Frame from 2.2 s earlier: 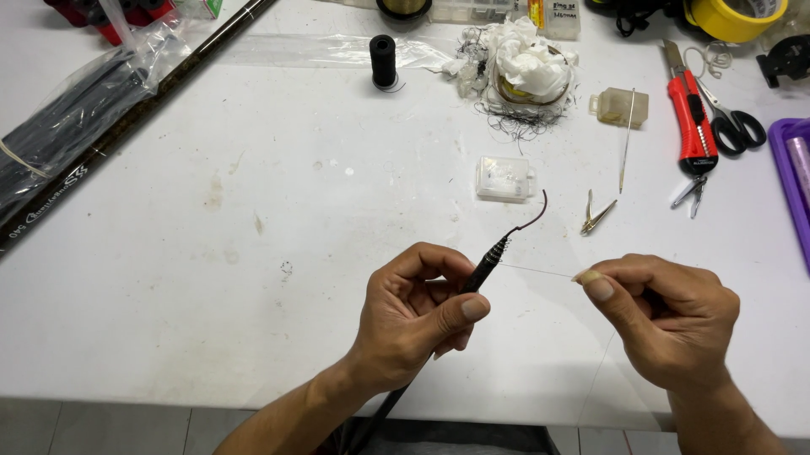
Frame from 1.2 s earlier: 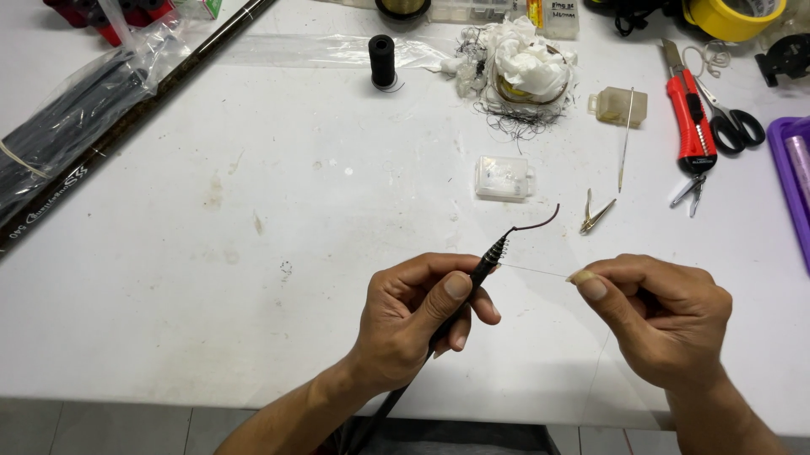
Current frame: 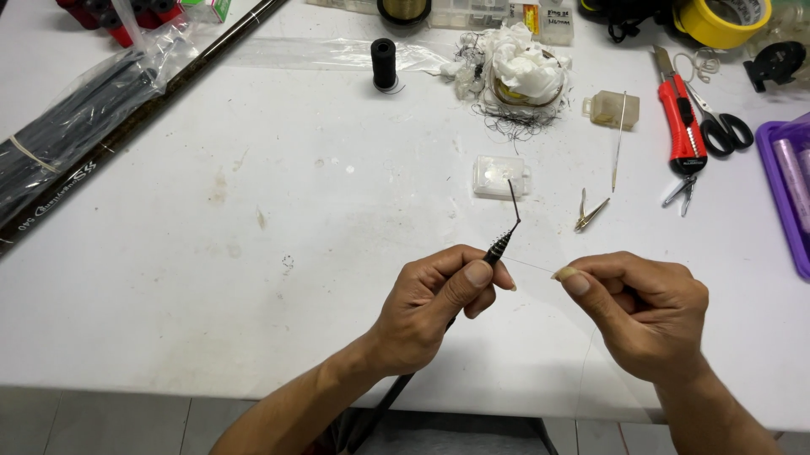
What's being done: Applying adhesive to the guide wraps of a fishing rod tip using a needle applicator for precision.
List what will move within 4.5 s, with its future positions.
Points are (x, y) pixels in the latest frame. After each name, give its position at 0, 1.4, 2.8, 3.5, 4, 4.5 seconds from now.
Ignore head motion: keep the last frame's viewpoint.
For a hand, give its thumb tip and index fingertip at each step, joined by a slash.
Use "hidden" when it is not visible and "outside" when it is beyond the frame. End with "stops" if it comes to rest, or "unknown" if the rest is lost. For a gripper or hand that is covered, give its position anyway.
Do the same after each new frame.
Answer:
black telescopic fishing rod tip section: (482, 270) (462, 262) (442, 264) stops
long metal needle applicator: (619, 142) (619, 142) (583, 176) (567, 185) stops
thin wrapping thread: (537, 268) (524, 267) (509, 312) stops
left hand: (482, 269)/(508, 287) (496, 262)/(495, 266) (474, 264)/(475, 270) stops
right hand: (574, 278)/(567, 279) (556, 252)/(543, 240) (595, 179)/(598, 186) (576, 190)/(582, 197) stops

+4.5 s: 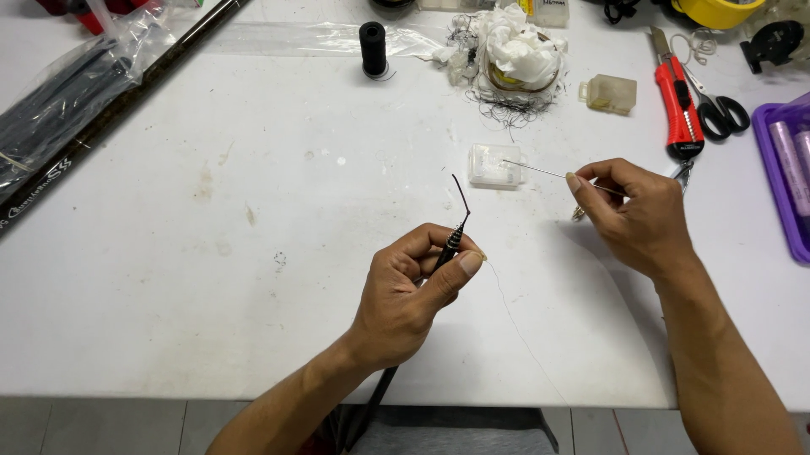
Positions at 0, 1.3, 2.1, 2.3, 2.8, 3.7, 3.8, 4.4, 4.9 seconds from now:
long metal needle applicator: (566, 178) (543, 276) (546, 273) (547, 275) (562, 181) (558, 180) (563, 179) (570, 183) (595, 198)
left hand: (475, 260)/(475, 266) (480, 264)/(482, 264) (484, 263)/(484, 264) (481, 265)/(484, 263) (472, 262)/(473, 267) (475, 264)/(473, 269) (473, 264)/(474, 267) (478, 266)/(478, 255) (457, 274)/(467, 234)
right hand: (574, 181)/(578, 186) (569, 279)/(580, 275) (572, 276)/(582, 272) (574, 275)/(588, 274) (573, 183)/(578, 189) (568, 181)/(574, 188) (574, 179)/(578, 186) (582, 182)/(587, 190) (618, 207)/(625, 208)

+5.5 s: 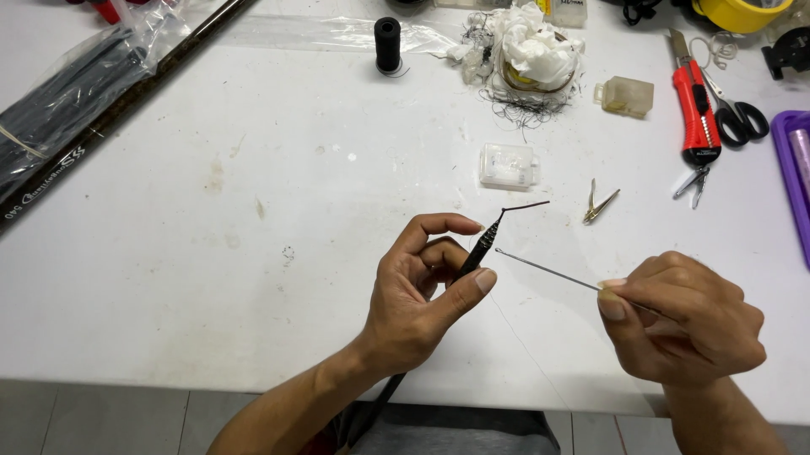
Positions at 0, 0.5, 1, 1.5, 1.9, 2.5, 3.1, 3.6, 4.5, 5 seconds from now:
long metal needle applicator: (580, 282) (572, 279) (575, 280) (613, 232) (668, 150) (636, 130) stops
metal nail clipper: (596, 207) (596, 207) (596, 207) (596, 207) (596, 207) (596, 207) (586, 216) (561, 243) (525, 284) (526, 282)
thin wrapping thread: (505, 318) (508, 319) (506, 319) (510, 321) (516, 322) (517, 315) (506, 318) (514, 326) (521, 329) (521, 329)
left hand: (488, 276)/(476, 232) (490, 276)/(479, 233) (486, 277)/(476, 231) (481, 274)/(477, 240) (483, 267)/(479, 253) (469, 262)/(481, 264) (467, 249)/(470, 284) (500, 281)/(497, 264) (508, 286)/(512, 278) (510, 286)/(516, 276)
right hand: (606, 290)/(621, 287) (596, 287)/(608, 284) (598, 285)/(613, 285) (642, 242)/(657, 245) (669, 130)/(676, 144) (632, 133)/(643, 149) (587, 209)/(596, 222) (569, 233)/(572, 247) (535, 316)/(587, 286) (536, 315)/(584, 289)

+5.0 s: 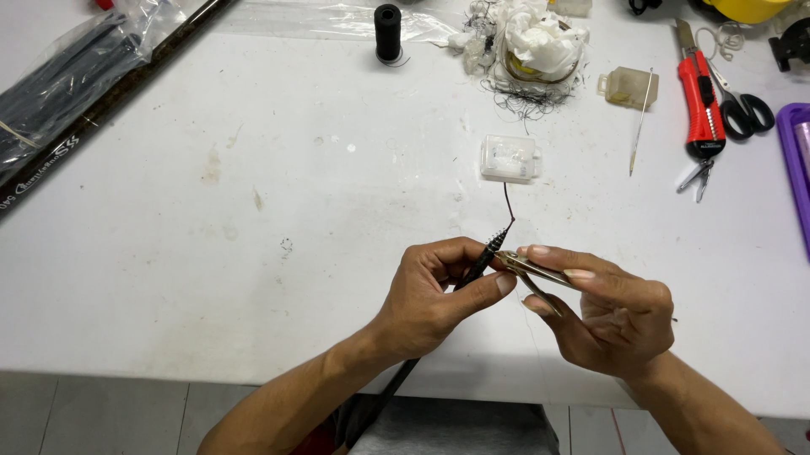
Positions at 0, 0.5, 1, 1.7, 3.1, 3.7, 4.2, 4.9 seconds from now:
black telescopic fishing rod tip section: (472, 273) (473, 273) (472, 274) (468, 271) (484, 276) (487, 264) (507, 252) (503, 218)
metal nail clipper: (532, 272) (532, 269) (532, 269) (576, 214) (585, 195) stops
left hand: (511, 279)/(518, 268) (512, 278)/(518, 270) (514, 278)/(516, 273) (510, 277)/(510, 277) (471, 195)/(507, 208) (501, 211)/(488, 243) (487, 290)/(494, 269) (481, 252)/(508, 205)
right hand: (538, 308)/(587, 281) (537, 303)/(586, 279) (539, 302)/(588, 276) (561, 221)/(571, 187) (508, 252)/(495, 250) (513, 231)/(503, 226) (541, 205)/(532, 199) (558, 164)/(548, 158)

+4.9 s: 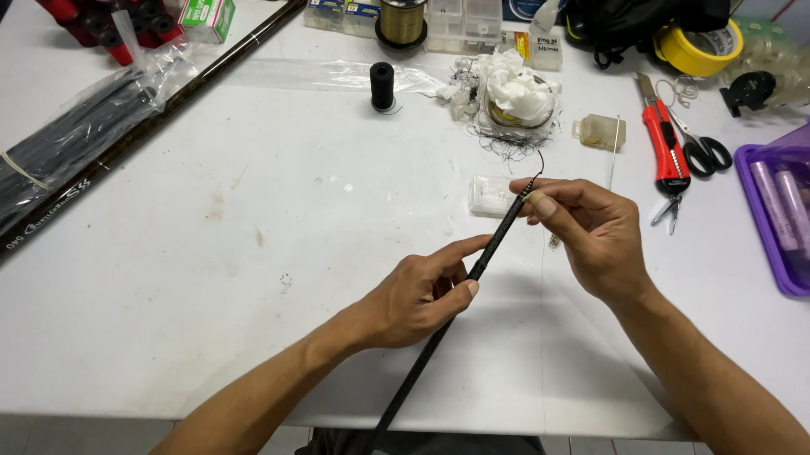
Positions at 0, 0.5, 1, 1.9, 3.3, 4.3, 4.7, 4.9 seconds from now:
black telescopic fishing rod tip section: (489, 250) (481, 258) (458, 268) (457, 283) (465, 293) (469, 295) (462, 293) (460, 293)
left hand: (470, 283)/(493, 238) (478, 287)/(481, 247) (469, 275)/(462, 245) (474, 284)/(465, 258) (480, 294)/(477, 263) stops
right hand: (536, 202)/(527, 196) (512, 224)/(503, 220) (499, 252)/(490, 247) (530, 280)/(532, 281) (519, 293)/(521, 291) (503, 289)/(503, 290) (473, 322)/(472, 317) (469, 330)/(473, 328)

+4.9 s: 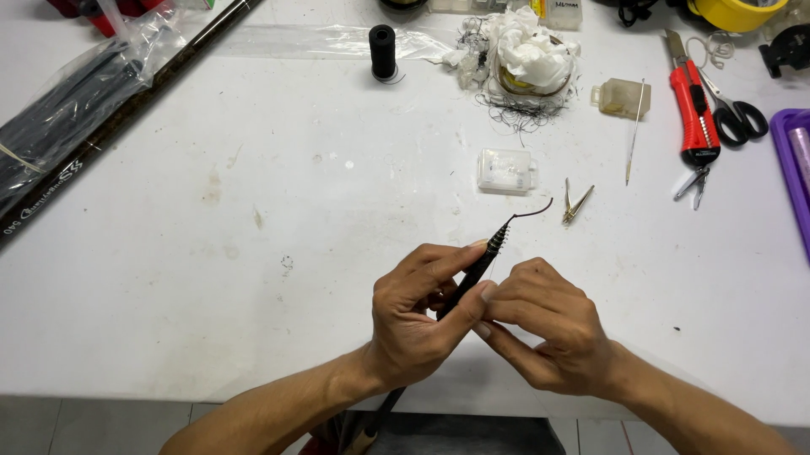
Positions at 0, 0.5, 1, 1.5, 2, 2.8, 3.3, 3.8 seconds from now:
black telescopic fishing rod tip section: (467, 281) (466, 279) (458, 277) (448, 267) (434, 256) (439, 259) (445, 261) (453, 266)
long metal needle applicator: (635, 131) (635, 131) (635, 131) (637, 122) (613, 163) (562, 182) (596, 216) (551, 267)
left hand: (487, 284)/(480, 247) (484, 282)/(480, 241) (474, 278)/(473, 238) (464, 268)/(463, 229) (447, 256)/(446, 216) (453, 259)/(453, 219) (458, 264)/(455, 226) (462, 272)/(460, 235)
right hand: (477, 319)/(481, 317) (475, 326)/(476, 324) (508, 289)/(510, 277) (631, 127)/(646, 143) (605, 161)/(609, 163) (564, 185)/(569, 186) (604, 222)/(621, 216) (559, 270)/(572, 266)

